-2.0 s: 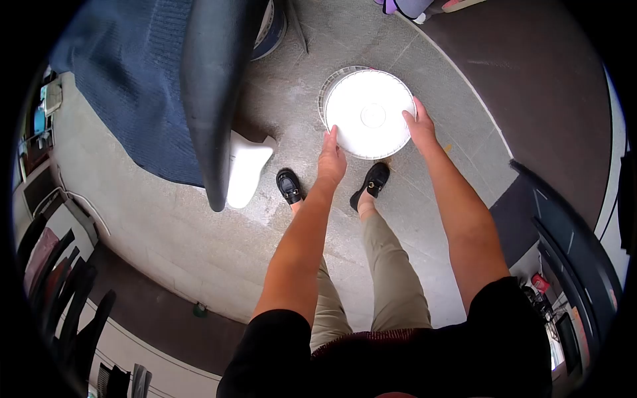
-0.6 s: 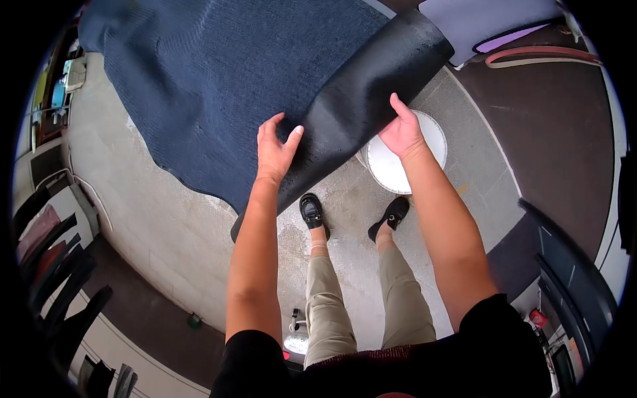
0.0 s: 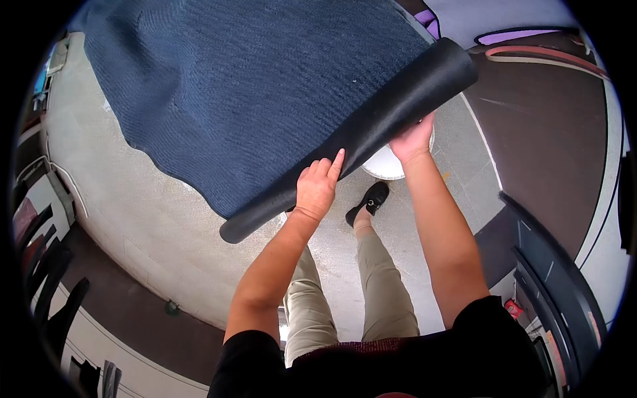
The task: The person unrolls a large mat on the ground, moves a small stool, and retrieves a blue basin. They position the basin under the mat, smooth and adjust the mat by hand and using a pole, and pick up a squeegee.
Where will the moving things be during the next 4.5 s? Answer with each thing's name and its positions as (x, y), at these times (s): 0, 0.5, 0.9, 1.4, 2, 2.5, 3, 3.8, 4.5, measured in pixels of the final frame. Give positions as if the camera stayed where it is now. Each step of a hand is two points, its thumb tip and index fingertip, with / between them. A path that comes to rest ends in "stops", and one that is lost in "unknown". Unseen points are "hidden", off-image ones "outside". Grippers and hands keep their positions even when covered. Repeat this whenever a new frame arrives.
dark blue ribbed mat: (259, 99) (273, 107) (278, 112) (285, 139) (299, 144) (268, 168) (252, 185) (251, 151) (266, 121)
left hand: (332, 178)/(340, 153) (350, 185)/(352, 155) (321, 189)/(314, 168) (347, 215)/(360, 196) (348, 215)/(350, 202) (319, 199)/(316, 191) (297, 259)/(294, 247) (286, 244)/(289, 243) (260, 213)/(233, 208)
right hand: (437, 104)/(401, 91) (394, 131)/(391, 130) (390, 141)/(388, 144) (406, 179)/(389, 163) (369, 206)/(350, 190) (368, 214)/(351, 211) (374, 211)/(353, 207) (385, 194)/(387, 181) (390, 168)/(393, 147)

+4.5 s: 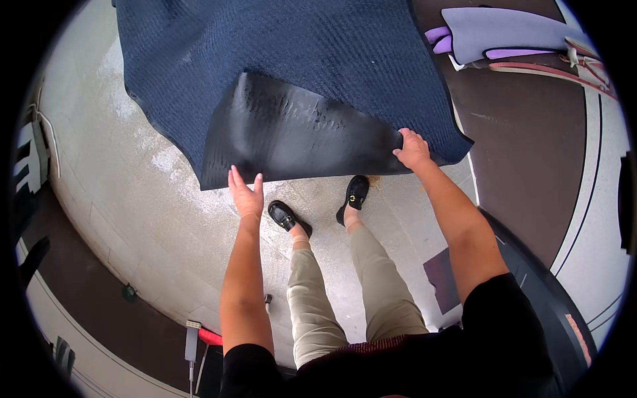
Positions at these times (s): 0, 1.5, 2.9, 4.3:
dark blue ribbed mat: (289, 85) outside stops
left hand: (260, 176)/(232, 166) (256, 341)/(253, 339) (155, 335)/(155, 330) unknown
right hand: (397, 151)/(401, 133) (410, 224)/(409, 214) (199, 237)/(216, 215) unknown

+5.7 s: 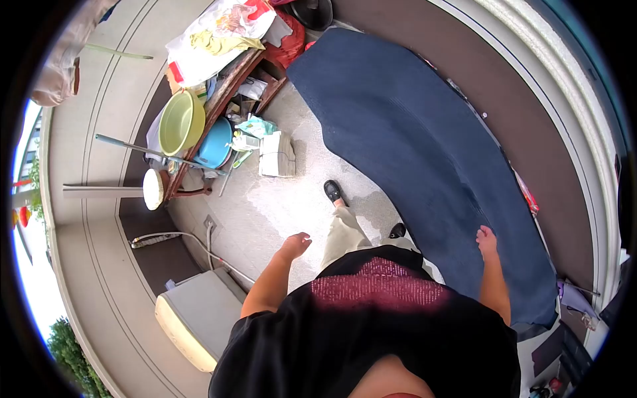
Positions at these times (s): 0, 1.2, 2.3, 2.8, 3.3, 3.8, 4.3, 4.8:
squeegee with blue-gray grip: (167, 156) (167, 156) (167, 156) (158, 155) (164, 190) (179, 206) stops
left hand: (308, 243)/(306, 239) (236, 220)/(235, 218) (175, 196)/(172, 191) (151, 150)/(153, 154) (158, 173)/(160, 178) (179, 189)/(179, 193) stops
right hand: (478, 225)/(481, 219) (405, 179)/(409, 176) (242, 175)/(248, 171) (221, 191)/(226, 188) (222, 172)/(226, 174) (224, 155)/(226, 156) (222, 150)/(221, 152) (231, 152)/(229, 155)

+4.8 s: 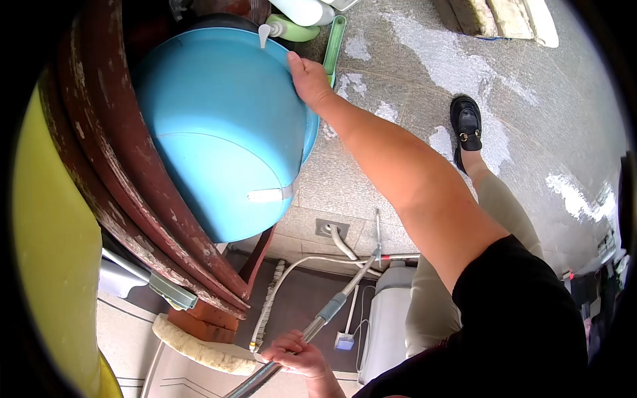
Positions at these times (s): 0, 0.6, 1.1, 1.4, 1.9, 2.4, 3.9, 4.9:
blue plastic basin: (227, 131) (288, 150) (399, 226) (570, 167) hidden hidden hidden hidden
squeegee with blue-gray grip: (304, 338) (298, 329) (260, 390) (173, 381) (120, 276) (133, 256) hidden hidden
left hand: (270, 356)/(288, 351) (263, 345)/(281, 342) outside outside (79, 331)/(92, 319) (84, 318)/(97, 293) unknown
right hand: (292, 54)/(289, 71) (321, 50)/(323, 68) (516, 121)/(500, 137) unknown

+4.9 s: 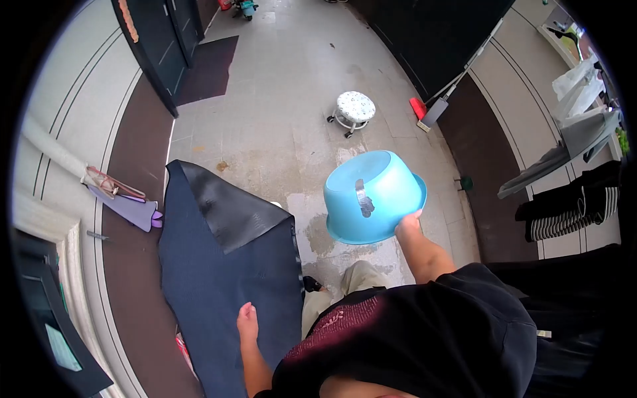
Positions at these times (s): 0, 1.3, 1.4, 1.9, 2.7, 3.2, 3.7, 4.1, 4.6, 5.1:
dark blue ribbed mat: (224, 269) (222, 233) (221, 226) (230, 195) (233, 304) stops
blue plastic basin: (373, 197) (269, 178) (262, 153) stops
left hand: (252, 308)/(250, 304) (238, 247)/(244, 251) (238, 238)/(241, 240) (275, 155)/(272, 155) (279, 256)/(273, 259) (284, 261)/(280, 265) (242, 211)/(236, 209) (244, 205)/(235, 206) (344, 123)/(340, 121) (328, 114)/(323, 115)
right hand: (421, 210)/(408, 217) (294, 176)/(295, 181) (289, 175)/(292, 179) (281, 174)/(282, 173) (315, 180)/(317, 180) (358, 162)/(363, 166) (381, 181)/(382, 186) (397, 184)/(396, 189) (441, 157)/(440, 161) (446, 125)/(446, 128)

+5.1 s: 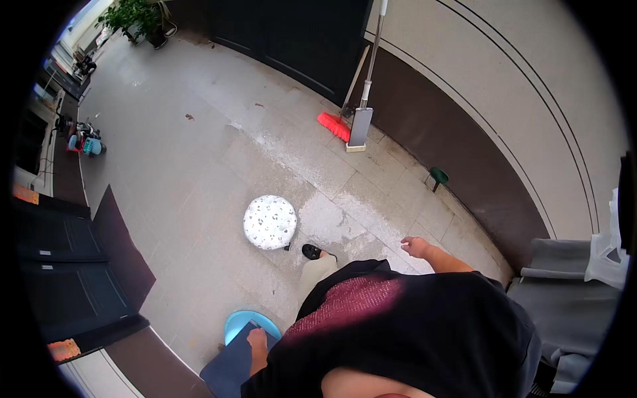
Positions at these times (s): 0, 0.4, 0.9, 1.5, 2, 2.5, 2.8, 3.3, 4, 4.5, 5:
dark blue ribbed mat: (231, 366) (231, 366) (231, 366) (231, 366) (231, 366) (231, 366) (231, 366) (231, 366) (231, 366) outside outside
flat mop with steel and white pole: (370, 72) (370, 72) (376, 75) (290, 60) (212, 282) outside outside (384, 395) (382, 310) (388, 303) (355, 302)
left hand: (264, 331)/(260, 333) (253, 210)/(250, 207) (363, 303)/(366, 308) (363, 293)/(359, 294) (373, 381)/(368, 382) outside outside outside outside outside outside
right hand: (402, 247)/(402, 242) (401, 139)/(410, 134) (370, 8)/(380, 8) (305, 104)/(316, 106) (298, 331)/(303, 319) outside outside outside (354, 376)/(351, 375) (356, 361)/(354, 362) (349, 368)/(348, 368)

